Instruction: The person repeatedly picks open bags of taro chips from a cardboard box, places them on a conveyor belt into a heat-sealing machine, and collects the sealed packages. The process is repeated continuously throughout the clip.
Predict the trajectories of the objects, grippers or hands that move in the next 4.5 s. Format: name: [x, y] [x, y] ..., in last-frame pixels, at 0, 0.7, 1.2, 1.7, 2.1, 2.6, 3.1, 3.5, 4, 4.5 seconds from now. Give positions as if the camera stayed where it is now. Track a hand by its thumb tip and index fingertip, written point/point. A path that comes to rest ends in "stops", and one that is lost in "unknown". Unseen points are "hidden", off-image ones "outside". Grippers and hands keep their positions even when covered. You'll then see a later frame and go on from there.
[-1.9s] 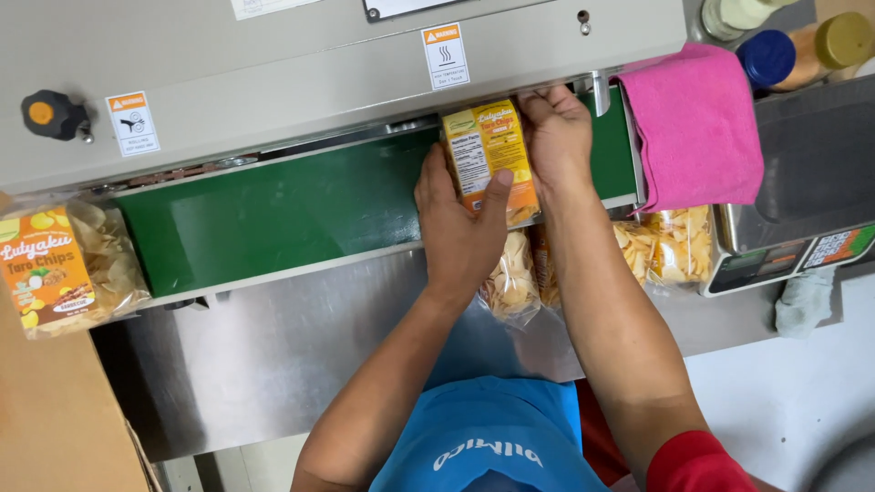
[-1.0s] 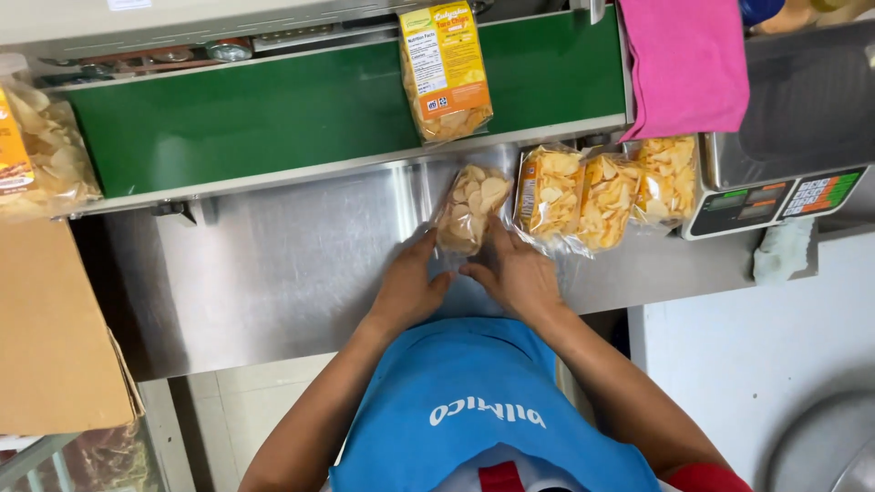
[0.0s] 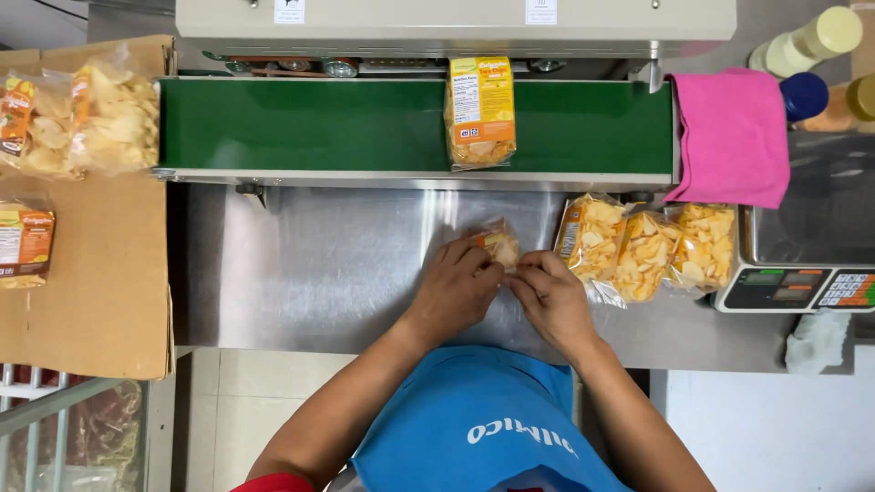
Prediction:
taro chips bag with yellow-orange label: [480, 112] [480, 112] [480, 112] [480, 112] [480, 112] [480, 112] [480, 112] [351, 107] [322, 104] [303, 101]
taro chips bag with orange-brown label: [495, 249] [499, 283] [512, 282] [529, 265] [529, 258] [529, 254] [548, 269] stops
left hand: [500, 275]/[494, 275] [495, 287]/[488, 293] [503, 284]/[498, 282] [522, 263]/[512, 265] [523, 256]/[514, 256] [526, 249]/[514, 250] [403, 167]/[308, 120] [391, 150]/[304, 107] [353, 145]/[259, 98] [331, 138]/[242, 95]
right hand: [508, 279]/[507, 273] [505, 294]/[504, 282] [519, 284]/[516, 286] [532, 275]/[529, 275] [543, 261]/[544, 255] [545, 255]/[544, 244] [584, 252]/[580, 253] [580, 258]/[576, 259] stops

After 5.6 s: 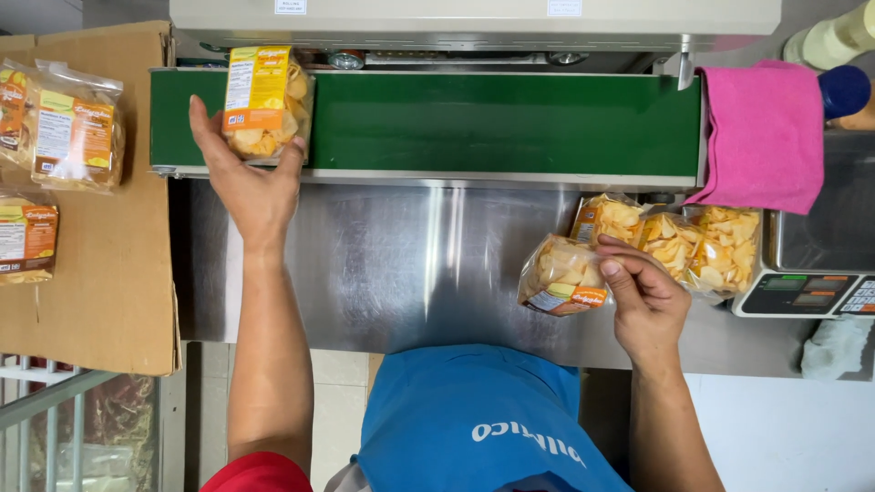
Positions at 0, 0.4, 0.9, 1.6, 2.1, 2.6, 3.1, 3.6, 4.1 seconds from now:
taro chips bag with yellow-orange label: [265, 104] [229, 102] stops
taro chips bag with orange-brown label: [563, 276] [572, 226] [570, 157] [565, 143] [558, 144] [547, 128] [501, 109] stops
yellow taro chips bag: [607, 220] [607, 220] [607, 220] [607, 220] [607, 220] [607, 220] [607, 220] [623, 282] [565, 338]
left hand: [301, 140]/[191, 95] [460, 188]/[431, 139] [608, 155]/[569, 111] [593, 105]/[550, 71] [592, 109]/[536, 86] [569, 107]/[526, 85] [506, 216]/[497, 185] [552, 329]/[567, 283] [529, 323]/[532, 314]
right hand: [605, 260]/[599, 262] [638, 174]/[635, 183] [636, 102]/[631, 115] [628, 52]/[629, 68] [618, 61]/[626, 68] [617, 63]/[600, 57] [627, 255]/[630, 258] [585, 312]/[595, 330] [545, 334]/[550, 321]

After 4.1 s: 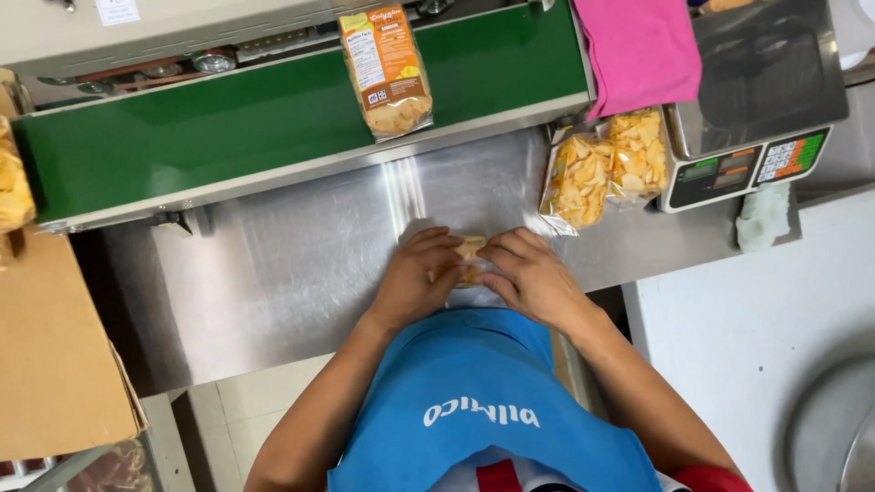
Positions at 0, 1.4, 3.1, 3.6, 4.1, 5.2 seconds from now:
taro chips bag with yellow-orange label: [14, 175] outside outside outside stops
taro chips bag with orange-brown label: [386, 71] [386, 71] [386, 71] [386, 71] [276, 103] [196, 115]
yellow taro chips bag: [469, 260] [462, 234] hidden [386, 238] [444, 263] [463, 266]
left hand: [464, 267]/[465, 258] outside outside [177, 170]/[79, 152] [268, 144]/[168, 125] [214, 148]/[96, 125]
right hand: [476, 272]/[479, 258] [478, 239]/[474, 234] unknown

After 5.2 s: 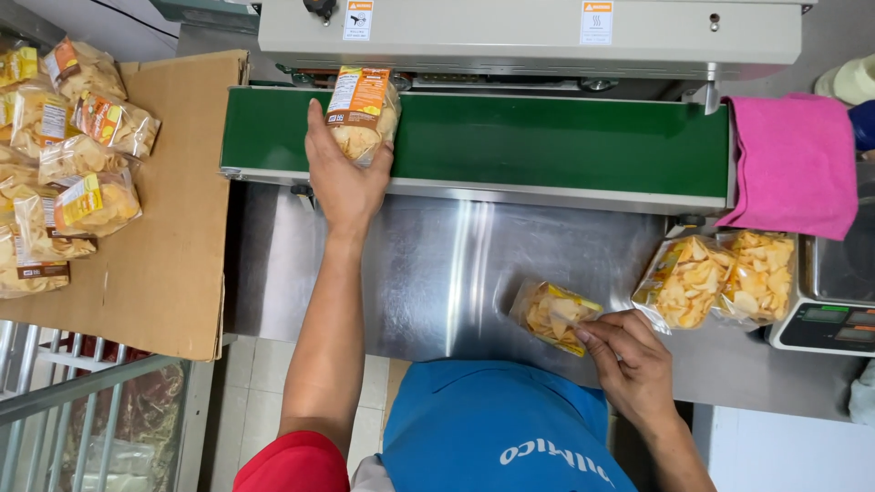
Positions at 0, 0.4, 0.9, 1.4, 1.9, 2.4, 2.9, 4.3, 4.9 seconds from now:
taro chips bag with orange-brown label: [362, 115] [349, 114] [332, 114] [317, 117] [301, 120] [284, 120] [256, 93] stops
yellow taro chips bag: [556, 316] [551, 311] [545, 307] [535, 303] [518, 299] [503, 296] [508, 285] [622, 135] [625, 125]
left hand: [384, 145]/[312, 102] [372, 146]/[297, 103] [354, 146]/[280, 104] [340, 152]/[267, 114] [336, 158]/[254, 124] [319, 159]/[235, 132] [458, 247]/[430, 186] [666, 92]/[624, 96] [658, 81]/[626, 93]
right hand: [582, 336]/[580, 326] [576, 331]/[574, 321] [570, 327]/[568, 317] [562, 322]/[561, 311] [550, 316]/[547, 308] [535, 312]/[534, 304] [538, 296]/[536, 291] [665, 102]/[656, 113] [663, 89]/[653, 98]

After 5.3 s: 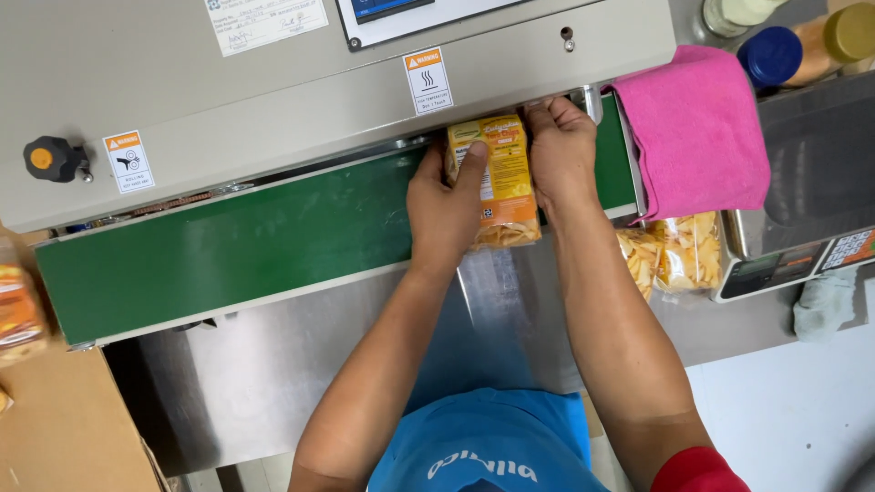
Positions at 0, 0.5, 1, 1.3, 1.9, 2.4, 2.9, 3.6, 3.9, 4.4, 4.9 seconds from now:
yellow taro chips bag: [495, 180] [473, 189] [435, 226] stops
yellow taro chips bag: [636, 261] [636, 261] [611, 259] [585, 264] [491, 300] [508, 339] [508, 346] [509, 348] [516, 342] [518, 348] [524, 340]
left hand: [490, 139]/[454, 139] [455, 150]/[432, 143] [409, 339]/[397, 303] [513, 414]/[501, 368] [525, 407]/[534, 367] [534, 418]/[533, 408] [526, 434]/[526, 431] [522, 439]/[520, 439] [534, 444]/[527, 447] [535, 450]/[531, 446] [537, 461]/[529, 457]
right hand: [525, 104]/[512, 106] [503, 154]/[493, 143] [625, 301]/[658, 287] [591, 355]/[639, 321] [553, 374]/[558, 349] [544, 439]/[533, 436] [536, 445]/[528, 443] [541, 475]/[532, 480] [551, 468]/[549, 465] [542, 476]/[554, 445] [542, 454]/[540, 454]

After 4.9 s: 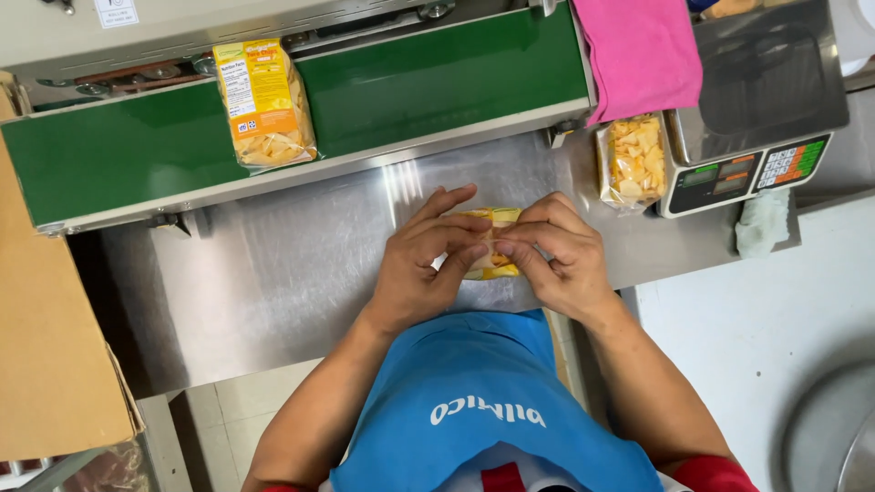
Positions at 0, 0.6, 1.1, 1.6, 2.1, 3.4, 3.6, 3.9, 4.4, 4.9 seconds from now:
yellow taro chips bag: [265, 104] [265, 104] [217, 110] [190, 113] [167, 116] [99, 116] stops
yellow taro chips bag: [491, 242] [492, 215] [494, 230] [494, 236] [497, 237] [500, 178] [479, 117] [481, 71] [471, 52] [473, 49]
left hand: [491, 247]/[485, 245] [339, 160]/[279, 138] [254, 138]/[144, 126] [230, 139]/[110, 126] [211, 142]/[85, 134] [291, 134]/[228, 106] [472, 144]/[435, 78] [489, 74]/[446, 26] [480, 41]/[434, 6] [474, 31]/[430, 0]
right hand: [496, 240]/[494, 240] [524, 209]/[523, 207] [530, 213]/[529, 217] [528, 220]/[527, 222] [529, 221]/[529, 223] [538, 127]/[540, 134] [513, 56]/[513, 67] [504, 17]/[502, 29] outside/[488, 7] outside/[492, 4]

